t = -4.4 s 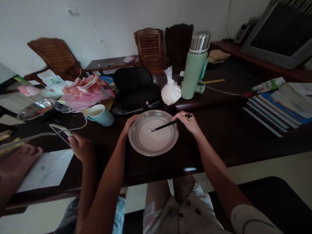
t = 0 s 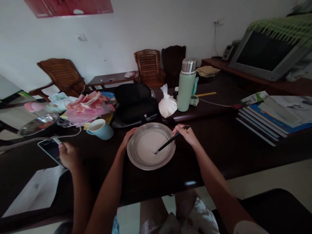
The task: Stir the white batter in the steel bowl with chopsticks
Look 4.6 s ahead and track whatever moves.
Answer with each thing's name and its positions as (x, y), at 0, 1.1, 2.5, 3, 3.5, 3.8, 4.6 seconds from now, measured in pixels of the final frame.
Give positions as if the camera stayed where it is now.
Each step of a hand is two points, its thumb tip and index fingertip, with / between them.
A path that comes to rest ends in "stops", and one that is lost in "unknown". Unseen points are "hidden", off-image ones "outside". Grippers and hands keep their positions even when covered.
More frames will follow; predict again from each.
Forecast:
pair of black chopsticks: (172, 140) (166, 137) (166, 140) (166, 138) (167, 137) (175, 137) (173, 134)
left hand: (60, 144)/(79, 133) (75, 138)/(95, 138) unknown

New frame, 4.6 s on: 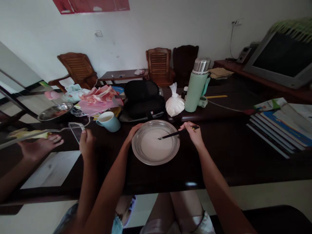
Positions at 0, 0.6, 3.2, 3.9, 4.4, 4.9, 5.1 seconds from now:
pair of black chopsticks: (178, 133) (177, 138) (174, 134) (180, 133) (178, 126) (179, 130) (170, 131)
left hand: (83, 133)/(93, 123) (83, 133)/(99, 124) (102, 130)/(114, 129) (80, 133)/(87, 123) unknown
right hand: (184, 123)/(180, 129) (182, 125)/(177, 130) (180, 122)/(176, 127) (184, 119)/(181, 124) (183, 112)/(181, 118) (186, 116)/(181, 122) (177, 120)/(174, 125)

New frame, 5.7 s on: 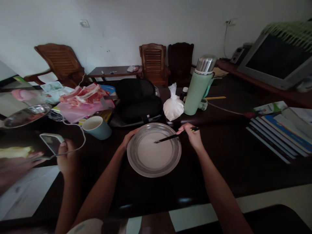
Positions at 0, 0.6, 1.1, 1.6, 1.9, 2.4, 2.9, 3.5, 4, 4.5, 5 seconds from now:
pair of black chopsticks: (176, 136) (181, 136) (180, 136) (175, 137) (180, 142) (182, 140) (182, 137) (182, 139) (182, 136) (176, 136) (175, 137)
left hand: (61, 144)/(65, 135) (61, 145)/(67, 134) (62, 144)/(67, 135) (64, 145)/(75, 133) (64, 145)/(73, 134) (63, 144)/(69, 132) (62, 144)/(67, 133) (61, 144)/(66, 133) (115, 134)/(121, 129) (136, 128)/(140, 127) (139, 129)/(143, 128)

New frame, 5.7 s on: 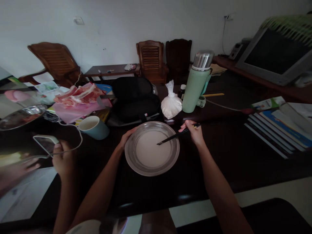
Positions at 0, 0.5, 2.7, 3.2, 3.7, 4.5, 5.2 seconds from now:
pair of black chopsticks: (178, 135) (176, 135) (178, 136) (175, 136) (173, 135) (179, 138) (171, 142)
right hand: (185, 121)/(181, 128) (183, 121)/(179, 128) (184, 121)/(180, 128) (181, 123)/(178, 129) (177, 125)/(175, 130) (182, 123)/(180, 131) (176, 128)/(174, 134)

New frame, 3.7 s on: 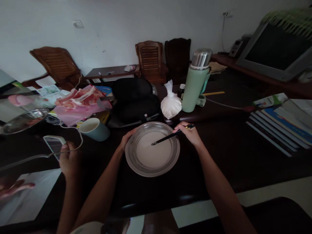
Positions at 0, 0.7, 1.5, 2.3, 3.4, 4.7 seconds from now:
pair of black chopsticks: (173, 135) (179, 138) (171, 142) (175, 136) (176, 135) (175, 141)
left hand: (65, 145)/(84, 143) (64, 144)/(78, 141) (72, 141)/(92, 140) (82, 142)/(97, 143) (77, 144)/(92, 144) (64, 146)/(90, 148)

